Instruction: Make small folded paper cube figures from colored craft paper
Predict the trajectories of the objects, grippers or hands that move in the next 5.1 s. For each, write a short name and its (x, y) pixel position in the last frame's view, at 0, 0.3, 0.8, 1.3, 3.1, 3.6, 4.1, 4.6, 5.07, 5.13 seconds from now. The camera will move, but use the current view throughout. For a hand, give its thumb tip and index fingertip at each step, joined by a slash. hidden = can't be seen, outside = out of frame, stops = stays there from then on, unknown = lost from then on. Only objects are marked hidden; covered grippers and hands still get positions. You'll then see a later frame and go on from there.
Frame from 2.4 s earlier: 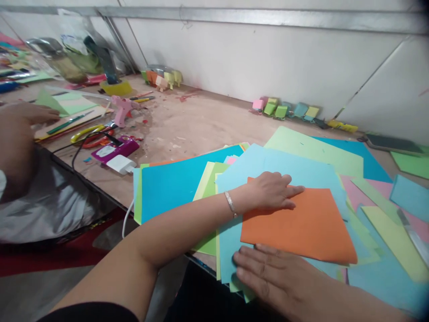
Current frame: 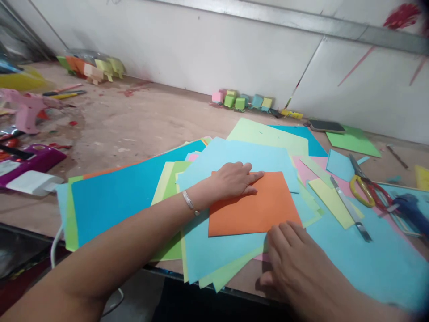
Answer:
orange paper sheet: (253, 206) (256, 206) (256, 205) (254, 207) hidden (249, 191) (249, 194) stops
left hand: (256, 189)/(261, 173) (256, 190)/(260, 175) (255, 189)/(261, 174) (256, 189)/(261, 173) (231, 239)/(223, 253) (226, 218)/(232, 220) (237, 229)/(248, 225) (219, 234)/(229, 231) (228, 222)/(232, 230) (227, 223)/(232, 230)
right hand: (259, 268)/(275, 257) (229, 268)/(242, 247) (210, 275)/(219, 255) (296, 233)/(301, 242) unknown

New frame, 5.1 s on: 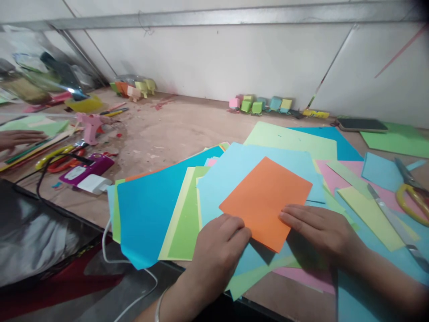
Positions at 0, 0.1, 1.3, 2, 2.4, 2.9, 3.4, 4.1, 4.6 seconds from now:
orange paper sheet: (266, 202) (265, 202) (269, 198) (272, 196) (275, 207) stops
right hand: (299, 226)/(282, 218) (299, 225)/(283, 219) (298, 219)/(284, 216) (304, 216)/(295, 221) (296, 204)/(304, 214) (290, 203)/(302, 217) stops

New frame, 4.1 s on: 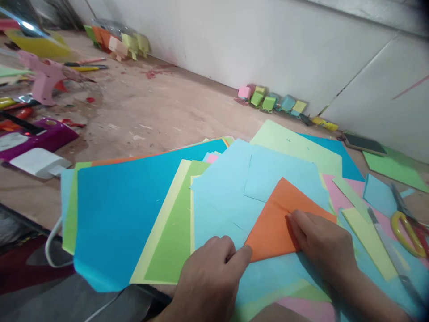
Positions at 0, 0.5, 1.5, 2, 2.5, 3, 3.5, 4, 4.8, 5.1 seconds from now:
orange paper sheet: (282, 223) (281, 222) (282, 218) (282, 220) (280, 222) (285, 221) (284, 218) (293, 221) (288, 215) (278, 227)
left hand: (228, 255)/(243, 256) (228, 258)/(240, 258) (269, 274)/(269, 266) (291, 295)/(291, 245) (237, 290)/(246, 259) (288, 316)/(277, 263) (281, 293)/(276, 249) (288, 297)/(279, 250) (274, 278)/(279, 253) (263, 288)/(285, 274)
right hand: (293, 217)/(306, 235) (295, 217)/(306, 235) (300, 213)/(289, 213) (300, 212)/(290, 216) (299, 212)/(289, 216) (300, 211)/(289, 215) (302, 218)/(295, 224) (337, 210)/(319, 213) (326, 244)/(311, 247) (308, 234)/(302, 243)

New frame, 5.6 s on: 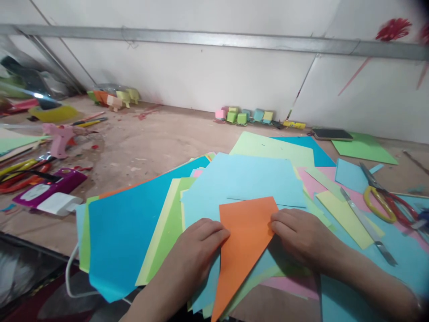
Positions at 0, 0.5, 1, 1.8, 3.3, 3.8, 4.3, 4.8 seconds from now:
orange paper sheet: (243, 240) (241, 217) (237, 209) (240, 208) (240, 208) (238, 208) (234, 208) (234, 209)
metal knife: (365, 224) (365, 224) (365, 224) (365, 224) (359, 205) (356, 214) (364, 186) (273, 198)
left hand: (218, 238)/(232, 235) (214, 229)/(223, 230) (221, 220)/(213, 198) (229, 222)/(231, 223) (230, 241)/(234, 234) (219, 241)/(240, 227) (237, 243)/(246, 229) (239, 243)/(246, 228)
right hand: (280, 226)/(275, 237) (279, 216)/(273, 223) (275, 215)/(276, 220) (272, 227)/(266, 231) (370, 229)/(368, 235) (385, 222)/(369, 222) (365, 192)/(368, 204) (274, 213)/(284, 211)

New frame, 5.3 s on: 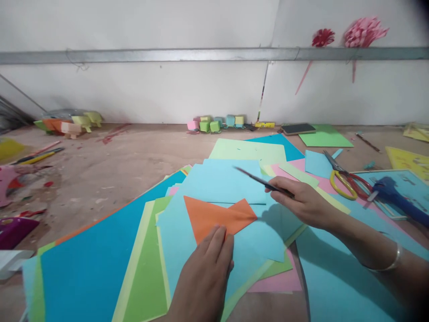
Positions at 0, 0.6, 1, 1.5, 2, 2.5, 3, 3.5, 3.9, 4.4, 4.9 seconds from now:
metal knife: (267, 184) (282, 207) (273, 213) (272, 214) (272, 212) (270, 214) (270, 217) (272, 216) (271, 216) (269, 218) (269, 219)
left hand: (223, 255)/(231, 236) (225, 256)/(233, 235) (227, 257)/(232, 234) (232, 261)/(233, 235) (237, 261)/(235, 234) (234, 260)/(235, 234) (238, 262)/(237, 235) (237, 263)/(236, 234) (236, 263)/(236, 234) (239, 262)/(236, 234) (239, 260)/(236, 233)
right hand: (271, 193)/(267, 195) (293, 206)/(286, 210) (289, 210)/(275, 212) (284, 211)/(275, 216) (287, 207)/(275, 212) (285, 209)/(274, 216) (281, 217)/(284, 224) (290, 206)/(285, 197) (288, 217)/(267, 207) (291, 213)/(274, 218) (285, 220)/(285, 225)

